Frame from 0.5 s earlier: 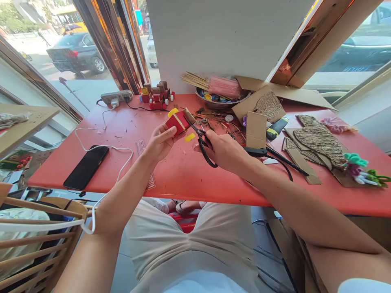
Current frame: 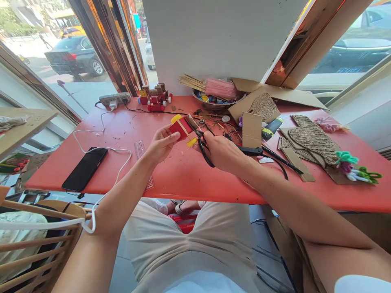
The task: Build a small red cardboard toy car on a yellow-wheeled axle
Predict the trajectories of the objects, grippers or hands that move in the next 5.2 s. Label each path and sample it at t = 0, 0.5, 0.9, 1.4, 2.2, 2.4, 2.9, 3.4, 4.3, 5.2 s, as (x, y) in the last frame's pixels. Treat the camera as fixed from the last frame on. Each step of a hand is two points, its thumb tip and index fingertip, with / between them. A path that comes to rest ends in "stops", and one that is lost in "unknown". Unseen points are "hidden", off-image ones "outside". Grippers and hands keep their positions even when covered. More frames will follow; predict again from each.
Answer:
red folded cardboard car body: (181, 129) (185, 132) (185, 132) (181, 129) (172, 134) (172, 134) (172, 134) (173, 134) (172, 134) (163, 120)
yellow-wheeled axle with cardboard mount: (185, 130) (187, 131) (188, 133) (183, 131) (180, 135) (180, 135) (179, 132) (180, 133) (180, 135) (172, 138)
black scissors: (202, 142) (204, 142) (207, 145) (208, 145) (210, 166) (211, 167) stops
black hot glue gun: (248, 150) (248, 150) (248, 150) (248, 150) (248, 150) (248, 150) (248, 150) (248, 150) (248, 150) (269, 123)
left hand: (182, 133)/(183, 128) (184, 135)/(186, 130) (186, 137)/(186, 130) (181, 132)/(182, 129) (172, 141)/(174, 131) (173, 143)/(174, 131) (173, 142)/(171, 132) (173, 142)/(172, 131) (173, 138)/(171, 128) (165, 119)/(160, 114)
right hand: (198, 143)/(201, 143) (199, 143)/(201, 143) (197, 140)/(199, 148) (200, 144)/(204, 145) (213, 171)/(217, 163) (212, 169)/(216, 162) (177, 137)/(170, 130) (175, 137)/(170, 133) (250, 149)/(239, 145) (252, 138)/(257, 137)

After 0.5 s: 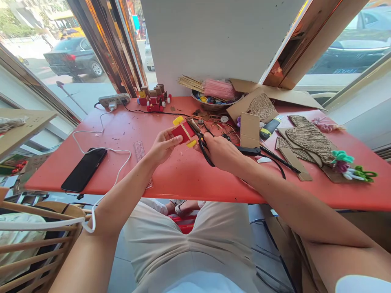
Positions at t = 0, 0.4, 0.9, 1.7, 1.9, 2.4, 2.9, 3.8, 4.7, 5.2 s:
red folded cardboard car body: (183, 132) (183, 132) (179, 130) (171, 134) (171, 134) (171, 134) (172, 134) (170, 134) (162, 120) (155, 117)
yellow-wheeled axle with cardboard mount: (185, 132) (186, 134) (182, 131) (179, 135) (179, 136) (178, 132) (178, 134) (179, 136) (171, 138) (171, 138)
black scissors: (202, 142) (205, 145) (207, 145) (208, 166) (209, 167) stops
black hot glue gun: (246, 150) (246, 150) (246, 150) (246, 150) (246, 150) (246, 150) (246, 150) (246, 150) (265, 123) (253, 117)
left hand: (183, 136)/(185, 130) (185, 137)/(185, 130) (179, 133)/(181, 129) (171, 142)/(173, 131) (172, 143)/(173, 131) (172, 143)/(170, 133) (172, 142)/(171, 132) (172, 139)/(170, 128) (164, 120)/(159, 114) (155, 115)/(153, 111)
right hand: (198, 143)/(200, 144) (196, 140)/(198, 148) (199, 144)/(202, 145) (212, 171)/(216, 163) (210, 169)/(214, 162) (176, 138)/(169, 130) (174, 137)/(169, 133) (248, 149)/(237, 145) (249, 138)/(254, 137) (250, 124)/(248, 134)

